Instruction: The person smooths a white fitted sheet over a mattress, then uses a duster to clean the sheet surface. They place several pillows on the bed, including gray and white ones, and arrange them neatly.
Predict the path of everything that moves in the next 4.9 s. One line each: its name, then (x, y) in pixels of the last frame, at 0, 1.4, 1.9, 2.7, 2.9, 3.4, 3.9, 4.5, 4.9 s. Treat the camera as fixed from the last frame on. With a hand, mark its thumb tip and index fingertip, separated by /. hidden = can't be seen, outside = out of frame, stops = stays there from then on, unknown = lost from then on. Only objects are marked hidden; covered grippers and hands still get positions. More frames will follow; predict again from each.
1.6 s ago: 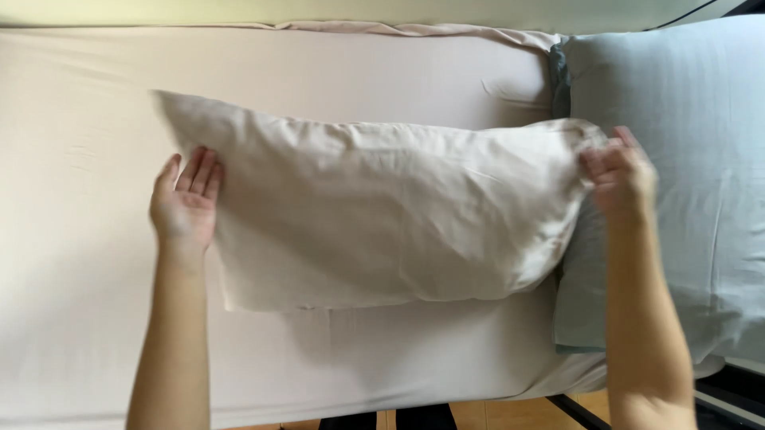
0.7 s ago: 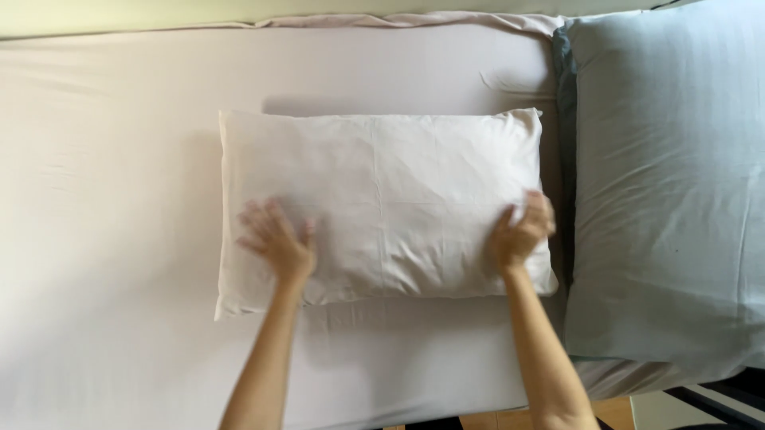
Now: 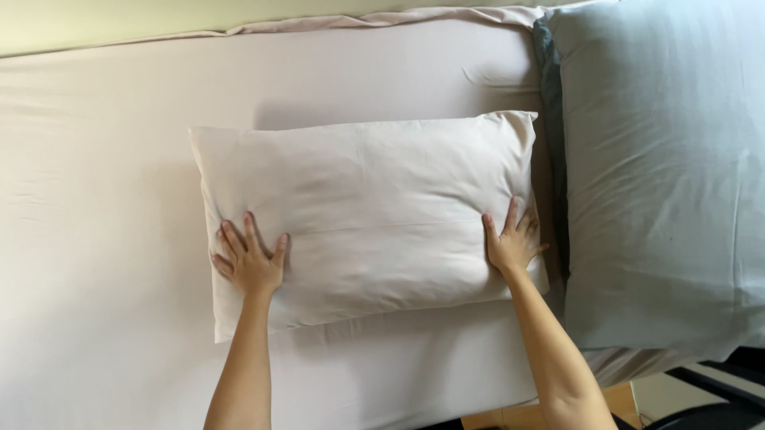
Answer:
white pillow: (371, 220) (348, 201) (346, 204) (512, 174) (532, 178) (593, 90) stops
left hand: (285, 238)/(244, 216) (290, 256)/(294, 252) (284, 241)/(292, 240) (494, 204)/(469, 166) (497, 212)/(472, 168) (369, 233)/(355, 200) (243, 297)/(198, 269) (178, 291)/(112, 276) (154, 288)/(81, 270)
right hand: (485, 216)/(515, 198) (712, 225)/(734, 202) (469, 172)/(504, 156) (567, 221)/(636, 200) (504, 195)/(550, 153) (453, 203)/(468, 170) (388, 250)/(404, 221) (261, 168)/(286, 133) (257, 182)/(252, 163)

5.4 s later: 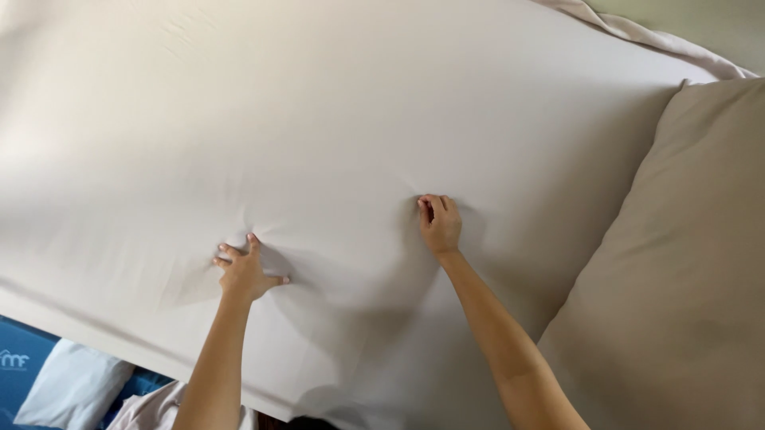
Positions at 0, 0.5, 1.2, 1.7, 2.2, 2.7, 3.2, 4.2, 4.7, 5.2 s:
white fitted sheet: (323, 197) (323, 197) (323, 197) (466, 149) (464, 154) (474, 154) (468, 155) (446, 141) (444, 160) (444, 171)
left hand: (289, 284)/(249, 233) (294, 285)/(259, 235) (531, 26)/outside outside outside (582, 1)/outside (584, 6)/outside (680, 94)/(694, 21) (501, 13)/outside (488, 11)/outside
right hand: (419, 203)/(421, 202) (430, 210)/(438, 215) (635, 38)/outside outside outside (650, 34)/(697, 13) (756, 45)/outside (716, 48)/(731, 32) (703, 58)/(713, 53) (706, 56)/(731, 46)

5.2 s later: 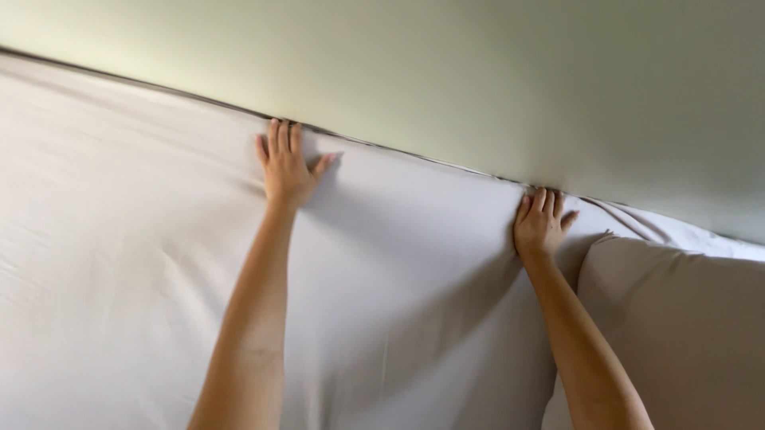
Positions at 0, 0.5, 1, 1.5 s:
white fitted sheet: (335, 281) (230, 312) stops
left hand: (336, 161)/(294, 130) (213, 284)/(176, 255) outside outside
right hand: (527, 196)/(544, 187) (457, 283)/(481, 260) (376, 363)/(408, 329) outside

